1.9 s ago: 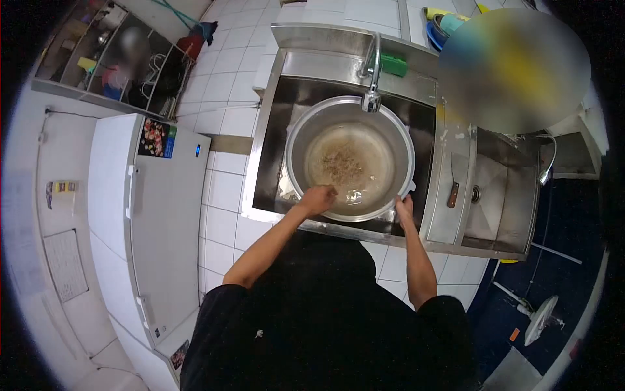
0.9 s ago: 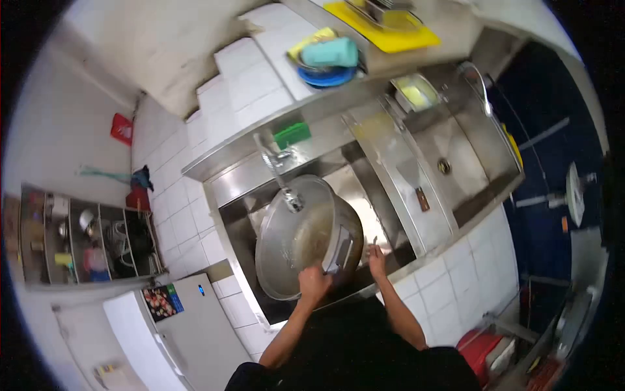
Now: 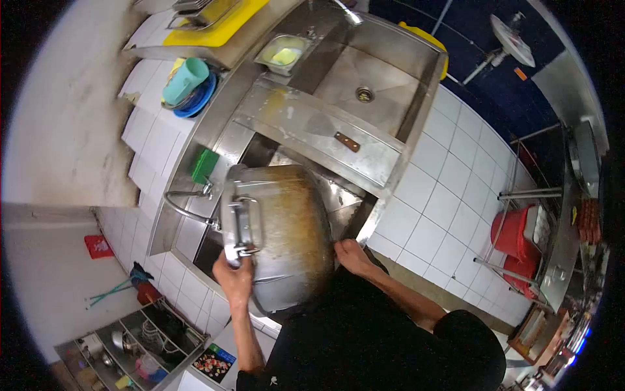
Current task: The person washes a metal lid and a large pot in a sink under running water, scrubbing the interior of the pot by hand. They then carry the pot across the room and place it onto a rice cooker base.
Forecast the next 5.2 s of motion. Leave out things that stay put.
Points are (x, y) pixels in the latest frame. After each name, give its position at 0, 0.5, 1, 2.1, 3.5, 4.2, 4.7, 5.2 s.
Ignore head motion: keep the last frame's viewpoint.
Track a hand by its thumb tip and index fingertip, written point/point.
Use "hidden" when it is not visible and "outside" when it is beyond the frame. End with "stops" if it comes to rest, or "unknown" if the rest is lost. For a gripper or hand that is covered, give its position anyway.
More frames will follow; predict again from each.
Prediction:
large metal pot: (278, 238) (269, 256) (281, 262) (326, 236) (337, 236) (383, 225) (541, 180) hidden
left hand: (247, 254)/(247, 250) (205, 272)/(204, 289) (212, 285)/(212, 285) (307, 256)/(292, 254) (413, 289)/(415, 269) (265, 224)/(252, 213) unknown
right hand: (335, 242)/(342, 253) (333, 251)/(340, 268) (338, 243)/(342, 255) (384, 224)/(382, 243) (437, 234)/(441, 224) (449, 235)/(448, 227) unknown

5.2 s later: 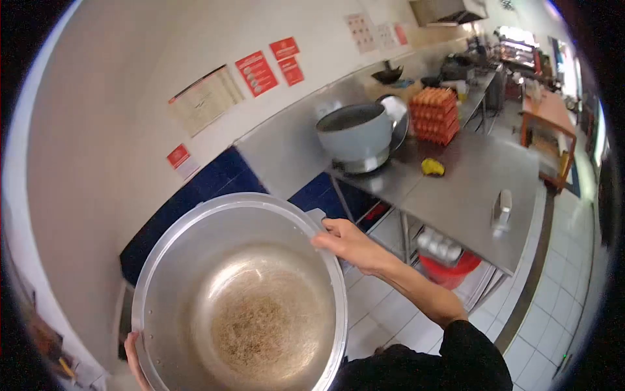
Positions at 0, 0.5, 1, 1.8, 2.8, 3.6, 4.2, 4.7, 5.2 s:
large metal pot: (240, 301) (295, 140) (310, 94) (341, 107) (348, 120) (350, 122) (355, 128) (346, 123) (348, 124)
grey rice cooker base: (355, 138) (355, 138) (355, 138) hidden hidden (333, 147) (335, 154) (334, 147) (338, 149)
left hand: (130, 335)/(132, 332) (218, 152)/(222, 157) (267, 88)/(270, 89) (317, 99)/(318, 100) (329, 111)/(328, 112) (327, 130)/(331, 131) (332, 136)/(339, 138) (324, 153)/(326, 153) (329, 159)/(330, 157)
right hand: (311, 241)/(309, 244) (352, 96)/(352, 103) (355, 65)/(357, 71) (380, 95)/(389, 99) (385, 116)/(387, 121) (372, 119)/(379, 120) (374, 116)/(379, 117) (369, 99)/(371, 99) (369, 98)/(370, 96)

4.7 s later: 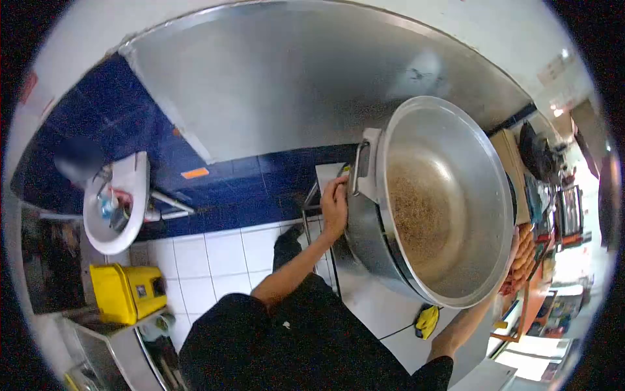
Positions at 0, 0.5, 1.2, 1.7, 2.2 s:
left hand: (339, 185)/(343, 180) (338, 203)/(344, 197) (350, 243)/(344, 205) (354, 257)/(346, 220) (371, 126)/(373, 127)
right hand: (513, 241)/(513, 230) (515, 233)/(517, 221) (506, 265)/(502, 254) (485, 297)/(481, 290) (484, 304)/(479, 298)

